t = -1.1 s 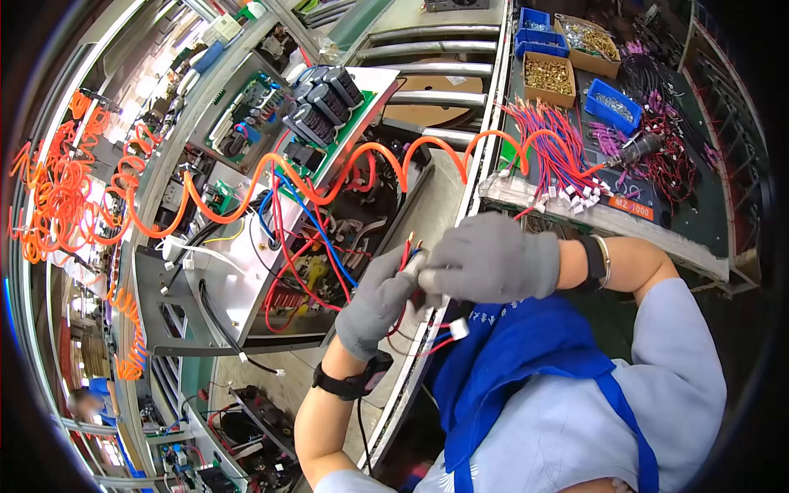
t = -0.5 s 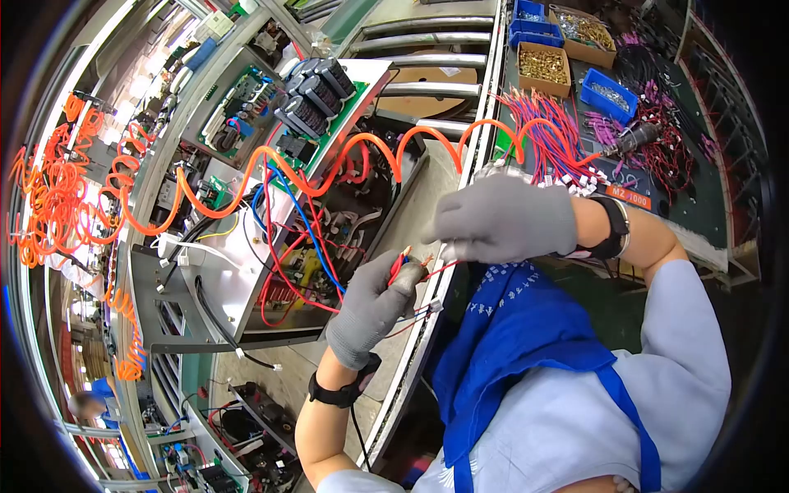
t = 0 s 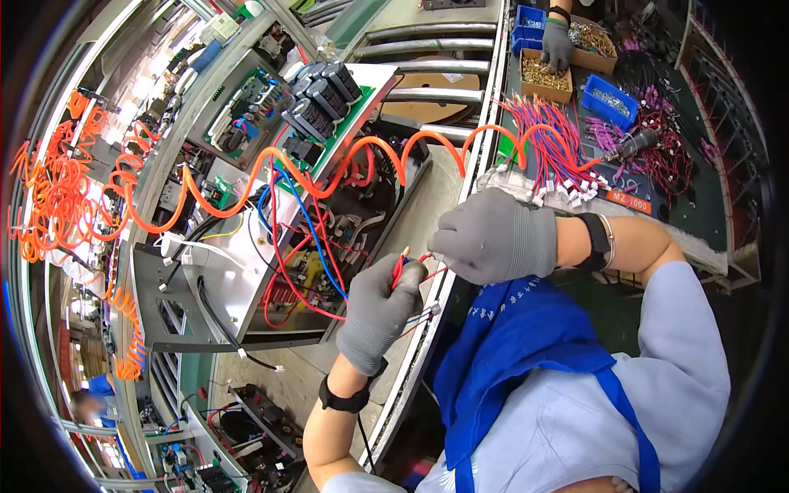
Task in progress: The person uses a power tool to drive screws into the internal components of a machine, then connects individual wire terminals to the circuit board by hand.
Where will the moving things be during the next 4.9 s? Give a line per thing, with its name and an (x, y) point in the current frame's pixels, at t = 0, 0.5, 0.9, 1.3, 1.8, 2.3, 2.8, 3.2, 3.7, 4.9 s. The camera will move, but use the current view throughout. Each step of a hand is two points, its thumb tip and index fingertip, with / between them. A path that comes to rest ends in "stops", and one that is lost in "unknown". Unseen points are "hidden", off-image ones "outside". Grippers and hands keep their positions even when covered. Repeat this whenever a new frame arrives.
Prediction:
red and blue wire bundle with white connector: (402, 270) (399, 261) (399, 256) (399, 251) (385, 261) (408, 265) (400, 269) (403, 279) (392, 284) (390, 282)
left hand: (419, 266)/(417, 283) (418, 255)/(416, 278) (421, 251)/(420, 278) (421, 246)/(423, 269) (402, 254)/(405, 274) (426, 261)/(423, 281) (420, 267)/(424, 281) (433, 281)/(432, 287) (430, 287)/(428, 287) (437, 284)/(428, 283)
right hand: (451, 256)/(449, 244) (445, 234)/(423, 232) (428, 232)/(409, 242) (416, 225)/(407, 235) (480, 226)/(458, 242) (463, 242)/(443, 233) (471, 261)/(456, 248) (442, 258)/(433, 241) (429, 252)/(424, 246) (434, 244)/(430, 246)

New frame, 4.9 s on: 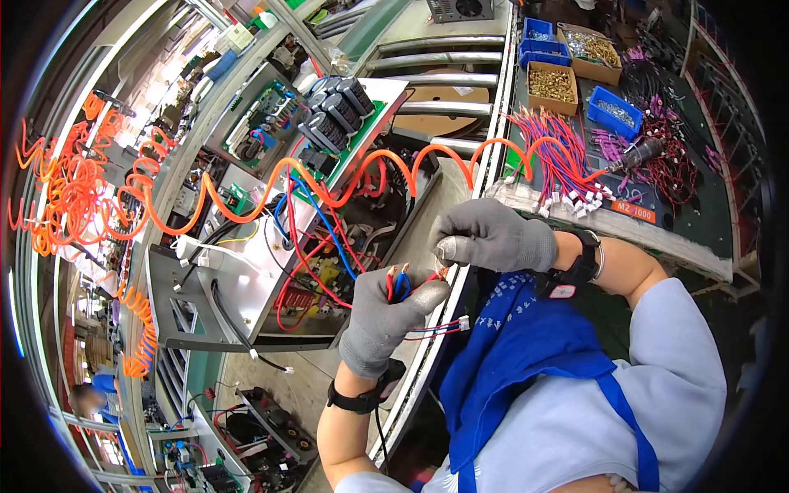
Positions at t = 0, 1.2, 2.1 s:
left hand: (444, 289)/(435, 287) (435, 282)/(427, 283) (421, 282)/(415, 282)
right hand: (441, 251)/(437, 253) (447, 271)/(429, 262) (441, 276)/(418, 253)

